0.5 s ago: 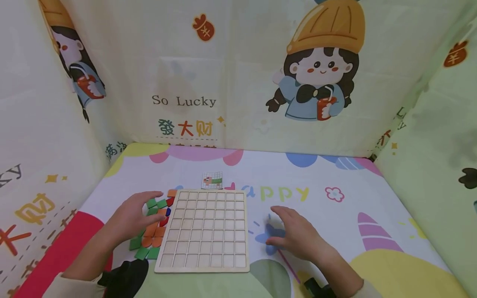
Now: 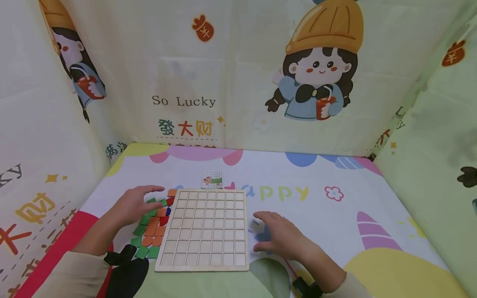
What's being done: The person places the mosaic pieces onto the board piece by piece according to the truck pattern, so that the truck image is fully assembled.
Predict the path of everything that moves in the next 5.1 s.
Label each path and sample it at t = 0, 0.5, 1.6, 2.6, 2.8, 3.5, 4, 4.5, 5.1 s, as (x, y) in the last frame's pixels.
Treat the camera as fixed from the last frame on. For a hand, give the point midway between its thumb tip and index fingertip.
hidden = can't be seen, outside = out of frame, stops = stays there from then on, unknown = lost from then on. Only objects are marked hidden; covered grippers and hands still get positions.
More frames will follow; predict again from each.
orange square mosaic tile: (172, 193) (172, 193) (172, 193) (172, 191) (171, 190) (173, 199) (173, 212) (175, 226) (173, 232)
left hand: (161, 201) (163, 194) (169, 194) (168, 193) (167, 192) (170, 201) (169, 217) (173, 231) (171, 238)
right hand: (253, 234) (245, 243) stops

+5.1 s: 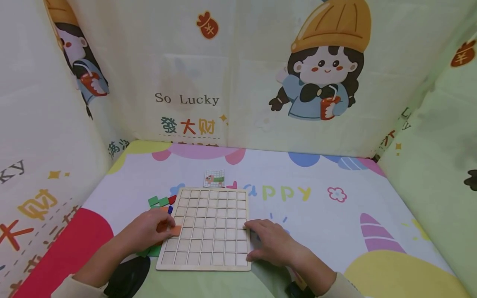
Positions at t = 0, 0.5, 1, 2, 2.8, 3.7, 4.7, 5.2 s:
orange square mosaic tile: (164, 210) (164, 210) (164, 210) (164, 210) (164, 210) (164, 210) (166, 208) (174, 211)
left hand: (172, 237) (171, 240) (173, 239) (170, 220) (159, 216) (162, 214) (165, 212) (173, 215)

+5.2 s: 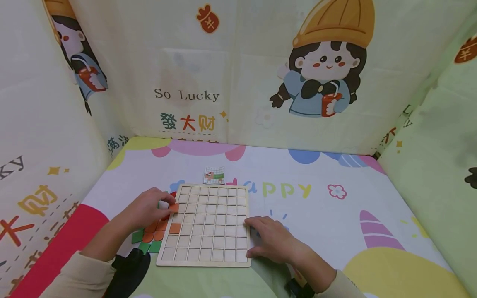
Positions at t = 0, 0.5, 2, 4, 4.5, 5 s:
orange square mosaic tile: (174, 208) (180, 215) (185, 228) stops
left hand: (173, 212) (180, 219) (185, 231) (163, 228) (154, 225) (152, 223)

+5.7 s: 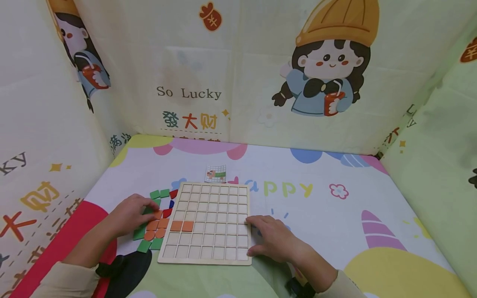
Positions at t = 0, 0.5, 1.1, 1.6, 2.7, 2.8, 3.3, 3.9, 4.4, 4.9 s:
orange square mosaic tile: (157, 214) (157, 214) (158, 211) (163, 207) (189, 216) (191, 218) (196, 225) stops
left hand: (154, 220) (155, 219) (156, 215) (161, 212) (189, 220) (192, 221) (196, 227) stops

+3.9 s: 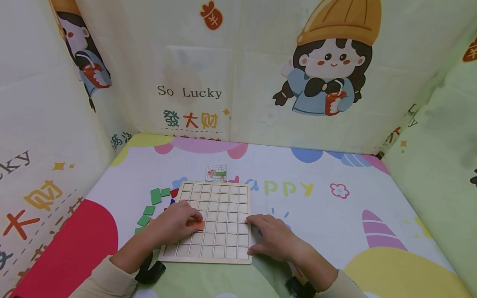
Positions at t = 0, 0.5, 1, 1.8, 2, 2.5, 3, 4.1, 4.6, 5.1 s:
left hand: (199, 228) (198, 227) (199, 227) (198, 228) (195, 227) (179, 220) (164, 219) (151, 228) stops

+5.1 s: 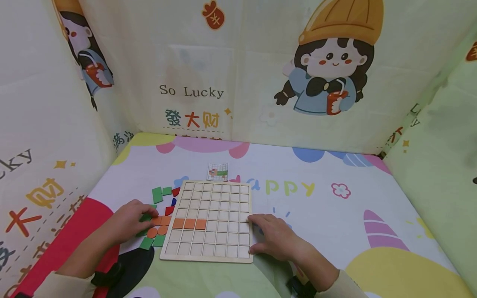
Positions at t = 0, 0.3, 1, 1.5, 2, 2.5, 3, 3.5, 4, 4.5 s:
orange square mosaic tile: (157, 221) (156, 220) (169, 214) (184, 213) (196, 213) (201, 214) stops
left hand: (154, 226) (154, 225) (167, 220) (184, 216) (195, 215) (200, 215) (201, 215) (200, 216) (197, 216) (181, 218)

